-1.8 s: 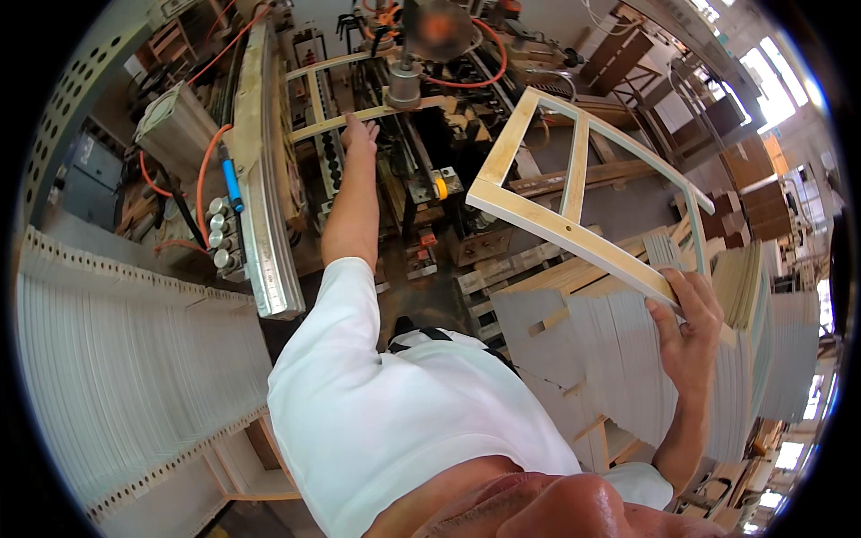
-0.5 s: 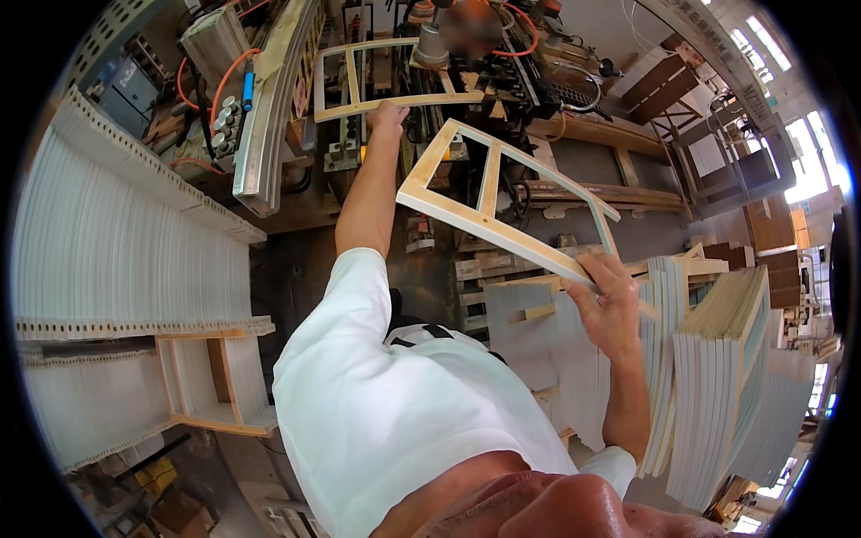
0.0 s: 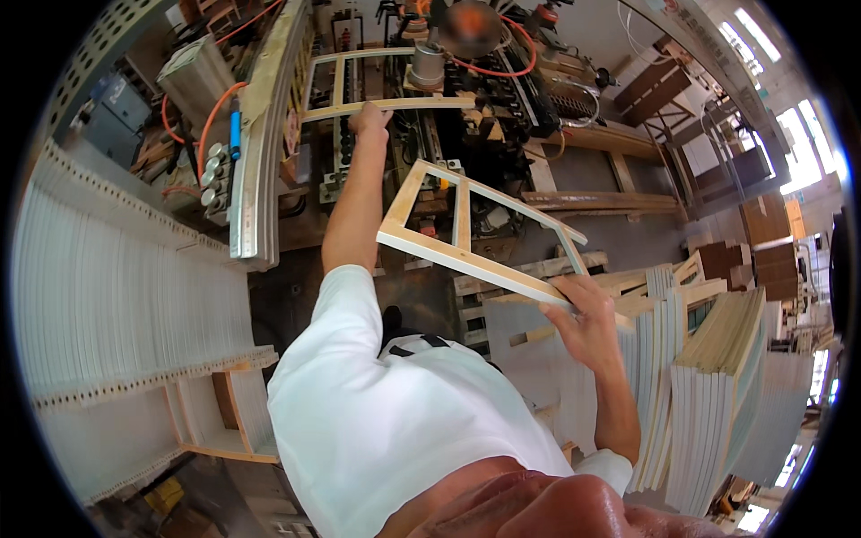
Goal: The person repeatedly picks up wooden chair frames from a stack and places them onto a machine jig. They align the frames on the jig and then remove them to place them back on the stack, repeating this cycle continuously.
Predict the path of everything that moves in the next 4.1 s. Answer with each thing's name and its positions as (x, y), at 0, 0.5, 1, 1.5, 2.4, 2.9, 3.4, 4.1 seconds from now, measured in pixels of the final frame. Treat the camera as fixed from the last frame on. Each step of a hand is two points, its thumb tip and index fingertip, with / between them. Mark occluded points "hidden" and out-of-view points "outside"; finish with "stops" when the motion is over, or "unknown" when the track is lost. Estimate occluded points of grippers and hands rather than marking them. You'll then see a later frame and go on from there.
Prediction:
wooden chair frame with white edges: (377, 81) (377, 135) (384, 277) (341, 331) (340, 342) (357, 358) (362, 363) (332, 461)
wooden chair frame with white edges: (487, 231) (494, 212) (398, 197) (374, 147) (367, 71) (364, 74) (360, 74) (370, 70)
left hand: (372, 103)/(365, 110) (382, 169)/(389, 168) (384, 315)/(389, 308) (332, 344)/(337, 342) (343, 353)/(346, 352) (356, 367)/(358, 366) (355, 384)/(356, 381) (358, 483)/(357, 479)
right hand: (548, 307)/(557, 285) (554, 302)/(563, 276) (436, 242)/(438, 223) (404, 190)/(403, 178) (390, 97)/(391, 95) (391, 93)/(391, 92) (391, 94)/(391, 91) (394, 92)/(394, 80)

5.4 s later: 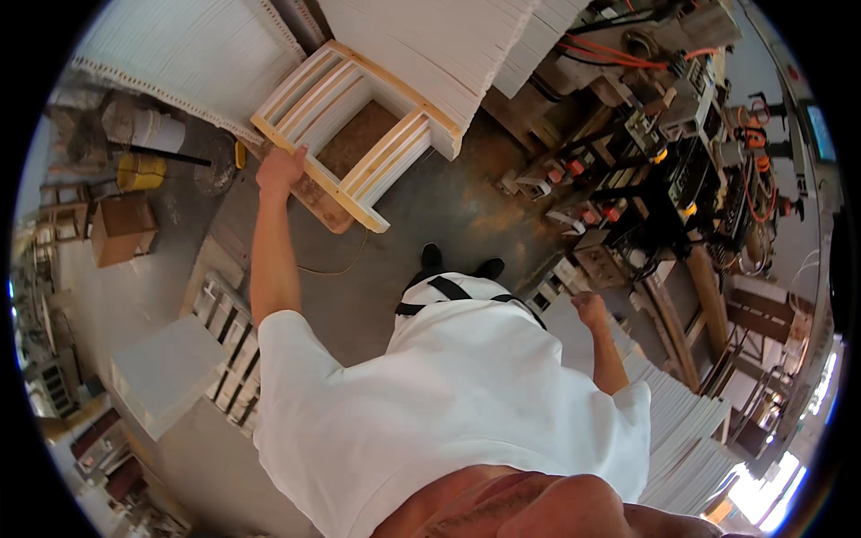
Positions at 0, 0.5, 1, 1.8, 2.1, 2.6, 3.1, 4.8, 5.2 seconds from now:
wooden chair frame with white edges: (352, 132) (368, 133) (367, 142) (419, 133) stops
wooden chair frame with white edges: (720, 159) (720, 159) (720, 159) (720, 159) (720, 159) (717, 119) (712, 155) (529, 210) (525, 220)
wooden chair frame with white edges: hidden hidden hidden (685, 505) (683, 506) (772, 336) (746, 225) (702, 121) (706, 108)
left hand: (306, 145)/(288, 158) (396, 153)/(386, 129) (388, 155)/(379, 132) (680, 170)/(673, 165) (692, 120)/(680, 119) (682, 110)/(675, 112) (674, 158)/(670, 160) (507, 212)/(506, 213) (507, 226)/(505, 226)
right hand: (574, 297)/(578, 301) (548, 312)/(547, 315) (564, 332)/(564, 332) outside outside (757, 405)/(770, 400) (724, 288)/(738, 280) (689, 152)/(690, 152) (694, 132)/(694, 132)

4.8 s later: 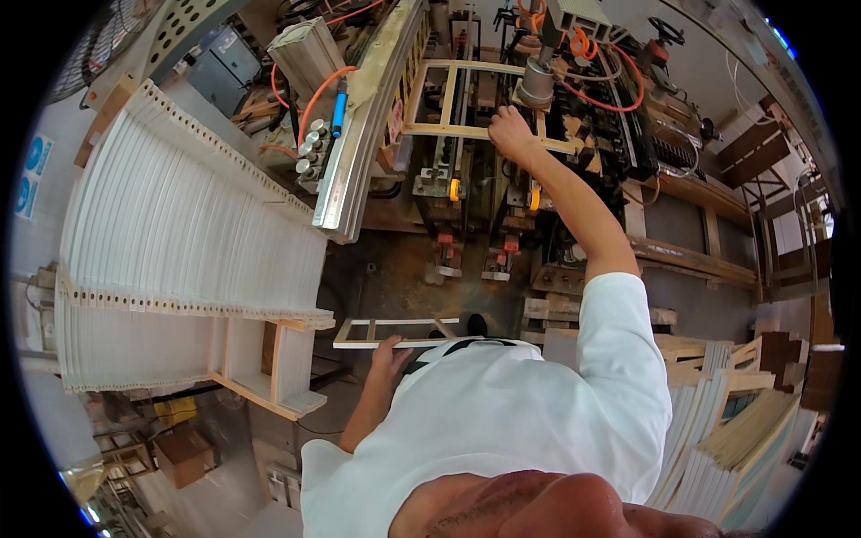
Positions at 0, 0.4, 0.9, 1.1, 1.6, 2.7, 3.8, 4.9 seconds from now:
wooden chair frame with white edges: (397, 332) (406, 338) (412, 320) (397, 317) (360, 335) (248, 359) (260, 363) hidden
wooden chair frame with white edges: (474, 101) (475, 78) (467, 79) (468, 75) (467, 81) (496, 92) stops
wooden chair frame with white edges: (760, 451) (760, 451) (760, 451) (760, 451) (760, 451) (760, 451) (760, 451) (751, 471)
left hand: (398, 336)/(400, 335) (407, 345)/(409, 344) (416, 334)/(417, 333) (420, 334)/(416, 332) (416, 361)/(410, 354) (242, 373)/(249, 374) (283, 359)/(269, 342) (474, 103)/(476, 120)
right hand: (501, 136)/(504, 135) (497, 107)/(500, 106) (494, 102)/(494, 101) (495, 100)/(494, 98) (496, 99)/(497, 91) (438, 322)/(438, 315) (541, 374)/(547, 364) outside

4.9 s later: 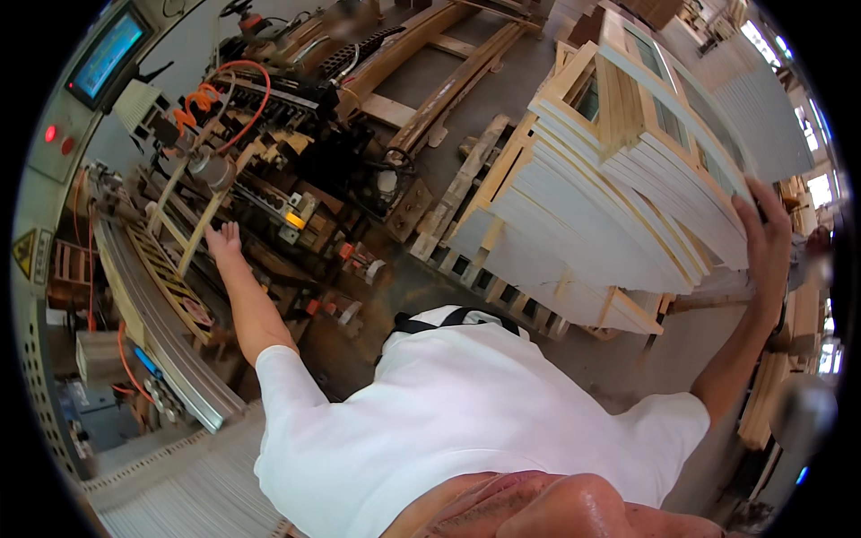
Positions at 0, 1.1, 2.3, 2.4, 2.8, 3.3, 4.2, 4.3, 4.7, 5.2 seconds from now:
wooden chair frame with white edges: (192, 202) (236, 265) (337, 379) (334, 382) (353, 388) (365, 381) (338, 416) (344, 426) (398, 537) (353, 525)
wooden chair frame with white edges: (679, 108) (262, 213) (224, 250) (217, 243) (191, 227) (179, 218) stops
left hand: (202, 225)/(219, 229) (273, 252)/(276, 249) (356, 385)/(356, 384) (355, 386)/(354, 385) (368, 387)/(367, 385) (377, 380)/(376, 378) (403, 400)/(396, 403) (412, 413)/(404, 416) (469, 534)/(458, 534) outside
right hand: (742, 200)/(748, 180) (330, 218)/(311, 204) (275, 258)/(262, 251) (263, 250)/(253, 244) (228, 219)/(226, 216) (208, 211)/(209, 209) (207, 205)/(207, 205) (207, 204)/(207, 203) (213, 200)/(201, 195) (216, 314)/(203, 306)

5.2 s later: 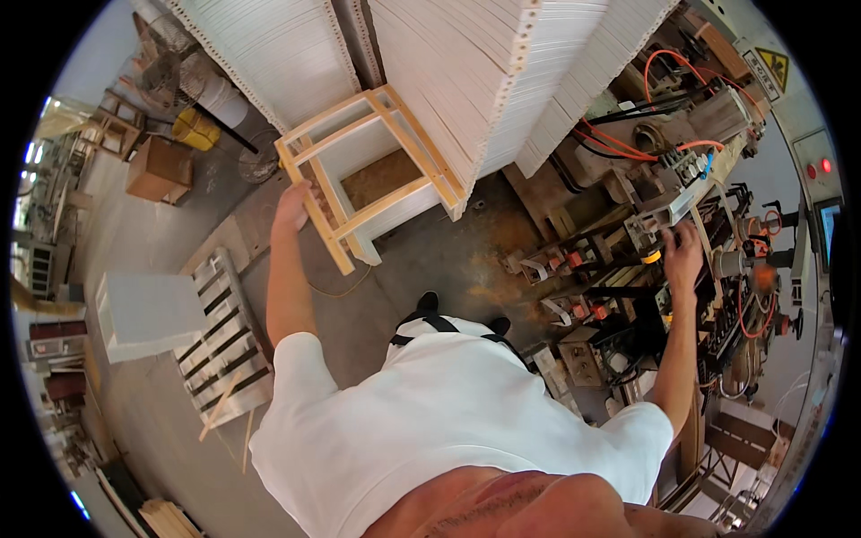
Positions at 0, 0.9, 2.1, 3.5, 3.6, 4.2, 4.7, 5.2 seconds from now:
wooden chair frame with white edges: (720, 235) (720, 235) (720, 235) (704, 240) (700, 246) (632, 317) (527, 276) (509, 266)
wooden chair frame with white edges: outside outside outside (697, 412) (694, 409) (682, 313) (679, 254) (706, 224)
left hand: (309, 182)/(315, 180) (556, 315)/(559, 310) (693, 238)/(682, 239) (681, 238)/(680, 238) (674, 245)/(675, 251) (589, 323)/(592, 325) (507, 278)/(508, 281) (492, 276)/(494, 277)
right hand: (670, 231)/(679, 223) outside outside (655, 473)/(678, 466) (650, 471)/(673, 464) (653, 358)/(666, 351) (658, 298)/(666, 292) (695, 258)/(697, 255)

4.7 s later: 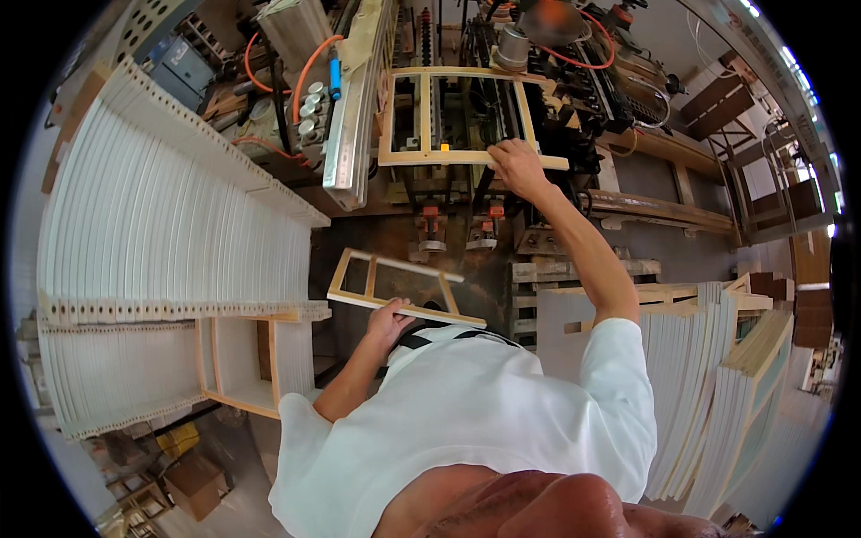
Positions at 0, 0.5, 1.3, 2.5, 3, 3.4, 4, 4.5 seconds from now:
wooden chair frame with white edges: (401, 286) (388, 293) (390, 301) (248, 390) (254, 351) (249, 358) stops
wooden chair frame with white edges: (460, 117) (456, 60) (443, 51) (433, 37) (478, 71) stops
wooden chair frame with white edges: (763, 390) (763, 390) (763, 390) (763, 390) (763, 390) (763, 390) (760, 395) (775, 328)
left hand: (398, 300)/(403, 298) (392, 309)/(396, 307) (413, 321)/(413, 316) (251, 442)/(246, 428) (231, 380)/(221, 389) (384, 306)/(383, 288) (442, 247)/(437, 235) (455, 129)/(454, 131)
right hand: (495, 164)/(494, 151) (485, 91)/(484, 86) (476, 68)/(476, 67) (433, 65)/(435, 48) (458, 204)/(458, 179) (710, 337)/(743, 326) (730, 468)/(740, 457) (745, 420)/(763, 403)

